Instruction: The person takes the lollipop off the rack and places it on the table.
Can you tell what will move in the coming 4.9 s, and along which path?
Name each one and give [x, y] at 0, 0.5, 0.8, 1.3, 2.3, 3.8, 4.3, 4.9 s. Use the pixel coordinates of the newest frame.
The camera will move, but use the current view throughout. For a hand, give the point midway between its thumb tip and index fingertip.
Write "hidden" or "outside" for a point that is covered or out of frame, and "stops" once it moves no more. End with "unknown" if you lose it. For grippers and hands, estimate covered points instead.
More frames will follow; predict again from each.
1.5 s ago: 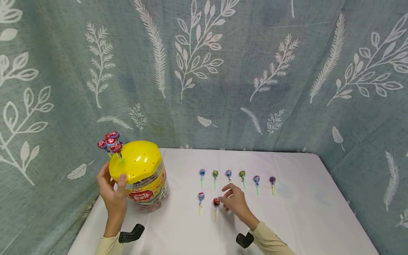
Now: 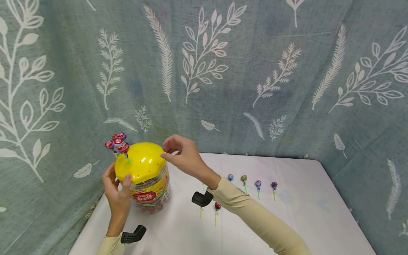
dark red lollipop with green stick: [124, 150] [124, 150] [123, 151] [126, 150] [157, 149] [211, 164] [224, 173] [230, 185]
right hand: [155, 151] [124, 147] [115, 152] [119, 150] [150, 149] [202, 165] [214, 174] [221, 186]

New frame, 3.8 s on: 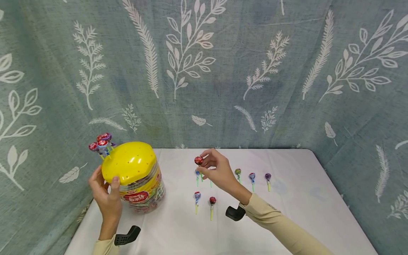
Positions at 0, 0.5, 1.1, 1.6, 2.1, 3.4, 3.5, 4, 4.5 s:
dark red lollipop with green stick: [199, 162] [213, 171] [220, 183] [226, 194] [228, 203] [230, 211] stops
right hand: [191, 163] [205, 172] [213, 182] [218, 193] [221, 202] [203, 171] [198, 168] [167, 153] [132, 147]

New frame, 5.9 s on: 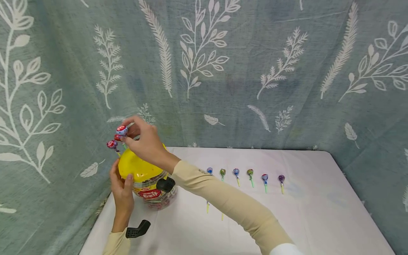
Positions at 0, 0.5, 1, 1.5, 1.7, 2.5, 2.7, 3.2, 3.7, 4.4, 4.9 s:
blue lollipop with yellow stick: [122, 132] [142, 135] [161, 139] [183, 147] [192, 150] [214, 170] [220, 176] [237, 187] [249, 195] [256, 200] [255, 202]
right hand: [117, 132] [136, 136] [155, 140] [175, 149] [184, 152] [206, 171] [211, 177] [229, 188] [241, 197] [248, 201] [248, 193]

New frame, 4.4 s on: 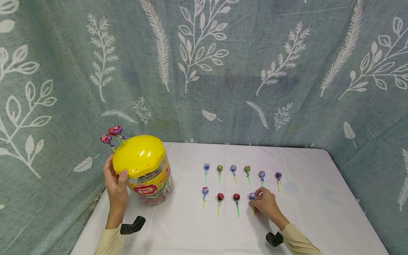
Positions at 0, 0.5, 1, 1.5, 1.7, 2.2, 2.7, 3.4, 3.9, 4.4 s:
purple lollipop with yellow stick: [119, 130] [119, 130] [119, 130] [119, 130] [119, 130] [119, 130] [119, 130] [118, 133] [121, 125] [142, 127]
right hand: [245, 198] [245, 191] [233, 179] [209, 161] [194, 152] [163, 138] [133, 132] [109, 133] [111, 127] [132, 128]

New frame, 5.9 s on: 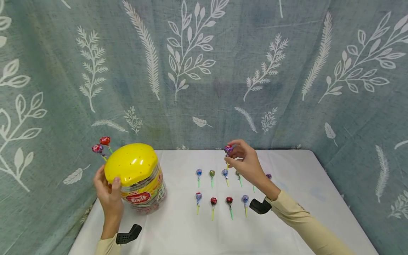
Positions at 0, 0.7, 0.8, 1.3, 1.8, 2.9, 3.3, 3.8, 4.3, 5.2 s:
purple lollipop with yellow stick: [228, 150] [247, 164] [250, 166] [258, 181] [259, 192] [251, 202] stops
right hand: [218, 152] [237, 166] [240, 169] [247, 183] [250, 193] [248, 194] [238, 178] [219, 163] [195, 149] [145, 142]

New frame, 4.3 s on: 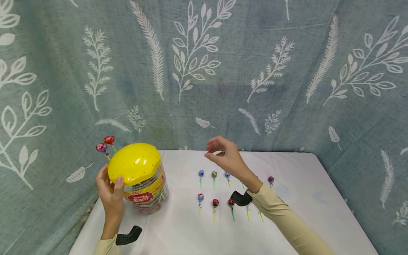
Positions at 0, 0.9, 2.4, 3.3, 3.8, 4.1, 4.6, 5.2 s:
bright red lollipop with green stick: [110, 142] [110, 142] [109, 142] [128, 131] [151, 133] [164, 136] [184, 142] [213, 154]
right hand: [199, 149] [150, 142] [101, 142] [119, 129] [141, 133] [155, 135] [175, 142] [204, 153]

